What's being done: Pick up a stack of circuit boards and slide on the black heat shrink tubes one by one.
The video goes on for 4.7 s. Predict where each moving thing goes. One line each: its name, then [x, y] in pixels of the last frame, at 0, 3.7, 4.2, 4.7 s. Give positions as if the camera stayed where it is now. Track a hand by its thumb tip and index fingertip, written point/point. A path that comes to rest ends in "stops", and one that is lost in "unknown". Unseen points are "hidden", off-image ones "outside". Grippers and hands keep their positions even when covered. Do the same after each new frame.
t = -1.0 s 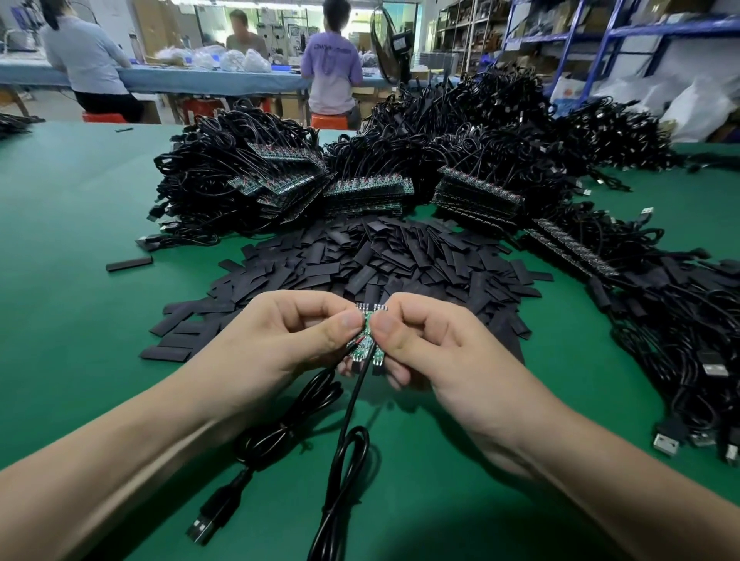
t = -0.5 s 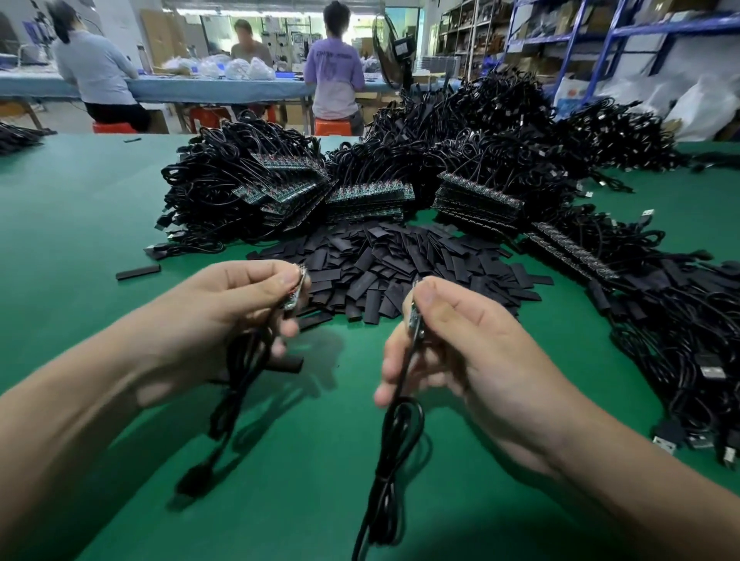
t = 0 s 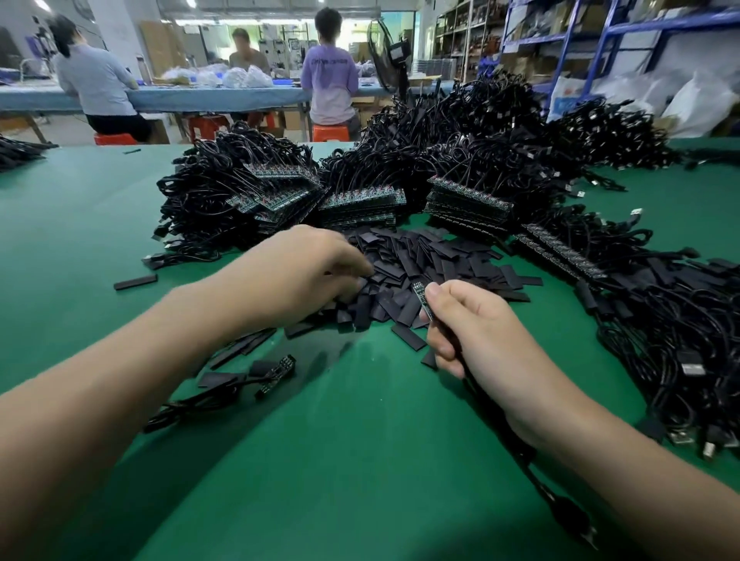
black USB cable with small circuit board: [483, 403] [453, 421] [451, 412] [434, 405]
black heat shrink tube: hidden hidden [356, 363] [355, 337]
right hand: [427, 284]/[428, 322] [389, 378]/[392, 397] [394, 370]/[393, 384] [389, 365]/[383, 363]

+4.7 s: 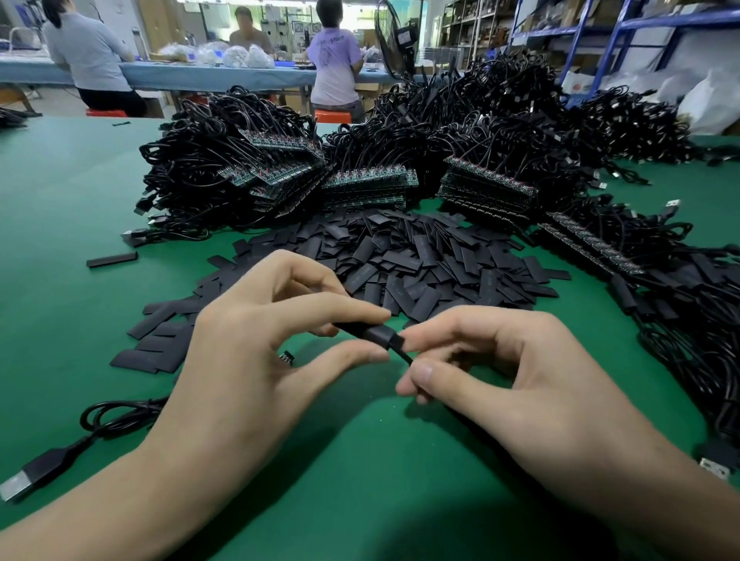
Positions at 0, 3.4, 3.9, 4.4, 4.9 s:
black USB cable with small circuit board: [468, 422] [477, 404] [460, 437] [476, 453] [693, 318]
black USB cable with small circuit board: [123, 416] [123, 416] [123, 416] [123, 416] [138, 415]
black heat shrink tube: [370, 333] [369, 336] [388, 315] [394, 328] [650, 278]
left hand: [396, 363]/[394, 321] [381, 351]/[370, 278] [396, 341]/[371, 276] [400, 365]/[383, 303] [291, 358]/[273, 351]
right hand: [409, 368]/[404, 366] [416, 363]/[398, 365] [408, 366]/[378, 360] [406, 370]/[398, 368] [670, 281]/[670, 279]

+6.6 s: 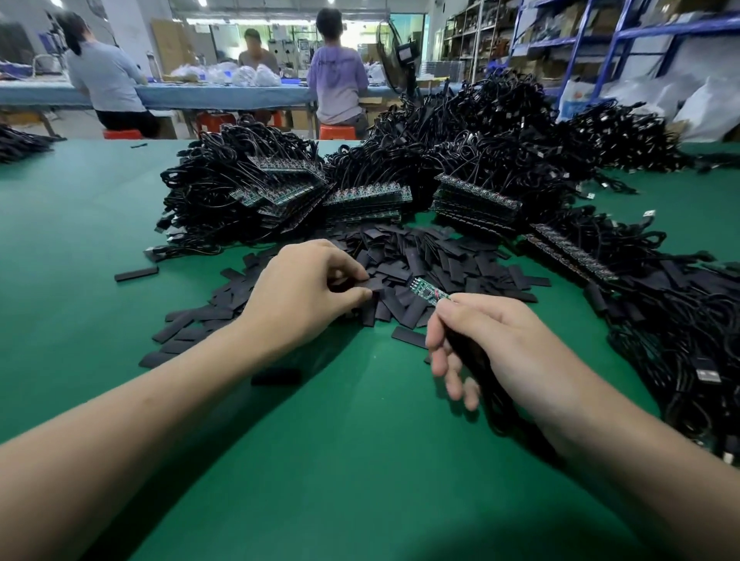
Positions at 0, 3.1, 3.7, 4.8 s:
black USB cable with small circuit board: [480, 370] hidden [417, 358] [417, 368]

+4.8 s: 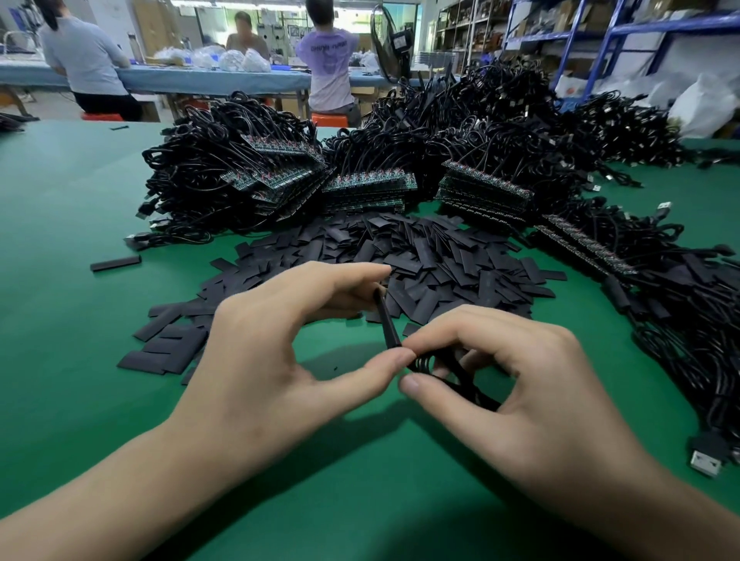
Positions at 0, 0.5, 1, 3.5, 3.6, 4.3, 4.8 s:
black USB cable with small circuit board: [460, 376] [477, 379] [709, 327] hidden hidden hidden hidden
circuit board strip with black cables: [590, 244] [590, 244] [590, 244] hidden hidden [427, 403] [417, 395]
left hand: [405, 354]/[392, 270] [395, 331]/[387, 278] [301, 362]/[294, 344] unknown
right hand: [406, 379]/[405, 365] [424, 358]/[411, 338] [727, 352]/[731, 334] [481, 297]/[483, 252] [482, 296]/[483, 252] [516, 264]/[470, 275] [446, 345]/[438, 330]

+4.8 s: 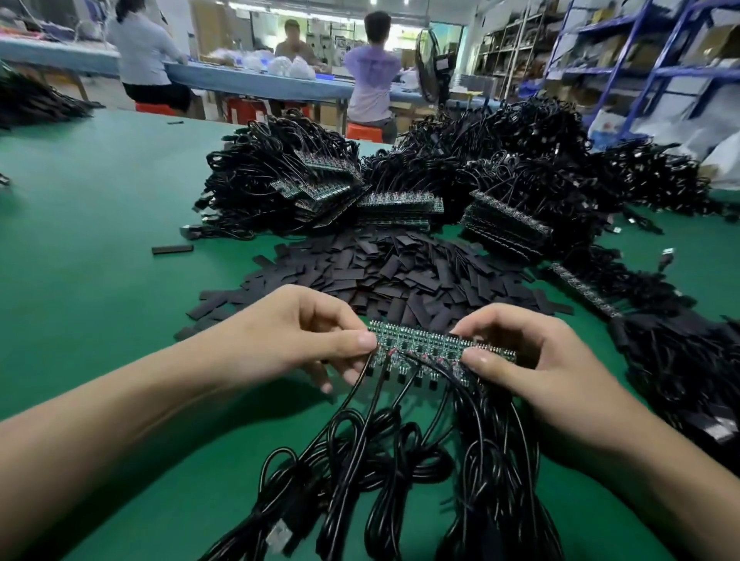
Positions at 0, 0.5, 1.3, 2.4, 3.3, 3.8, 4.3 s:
black heat shrink tube: [313, 356] [313, 356] [313, 356] [348, 351] [378, 349] [378, 354] [370, 362]
circuit board strip with black cables: [428, 393] [421, 406] [424, 422] [425, 430] stops
black USB cable with small circuit board: [289, 468] [281, 482] [279, 449] [568, 424] [497, 431] [498, 440] [486, 446]
black USB cable with small circuit board: [349, 457] [350, 469] [341, 478] [341, 463] stops
left hand: [373, 342]/[366, 361] [382, 342]/[369, 366] [353, 293]/[341, 315] [359, 348]/[357, 342] [391, 370]/[393, 341] [386, 368]/[390, 347] [383, 379]/[385, 358]
right hand: [456, 357]/[451, 344] [375, 339]/[390, 354] [371, 347]/[372, 363] [443, 323]/[448, 366] [424, 331]/[411, 357] [411, 346]/[414, 397] [412, 363]/[412, 400]

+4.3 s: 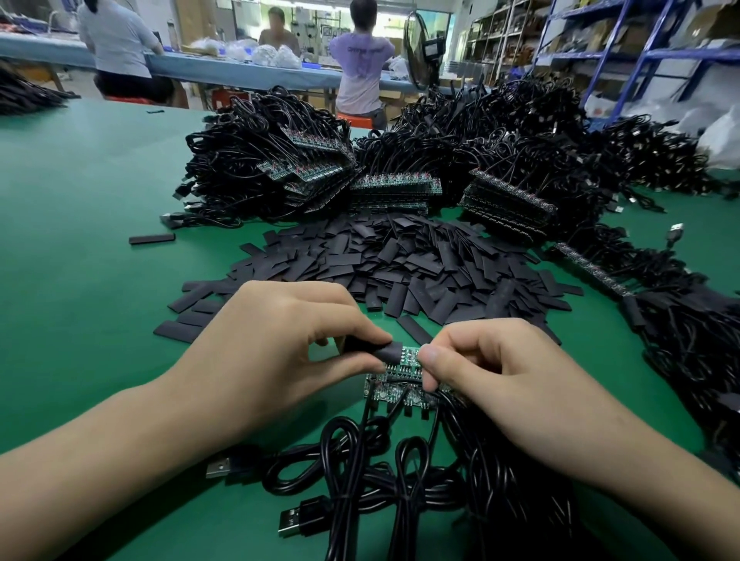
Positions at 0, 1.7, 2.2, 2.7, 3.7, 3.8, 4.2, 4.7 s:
black heat shrink tube: [372, 350] [393, 351] [392, 348] [384, 339] [393, 305] [394, 305] [447, 240] hidden
black USB cable with small circuit board: [509, 440] [514, 421] [513, 420] [509, 417] [493, 398] [494, 398] [558, 394] [735, 358]
left hand: [388, 369]/[389, 346] [400, 358]/[405, 334] [403, 354]/[410, 325] [401, 351]/[409, 324] [411, 332]/[397, 263] [407, 327]/[393, 259] [388, 318]/[393, 265] [385, 381]/[385, 360]
right hand: [420, 349]/[422, 391] [422, 353]/[426, 388] [433, 357]/[425, 389] [424, 344]/[422, 374] [415, 347]/[406, 352] [415, 347]/[406, 352] [479, 277]/[469, 275] [660, 288]/[693, 297]

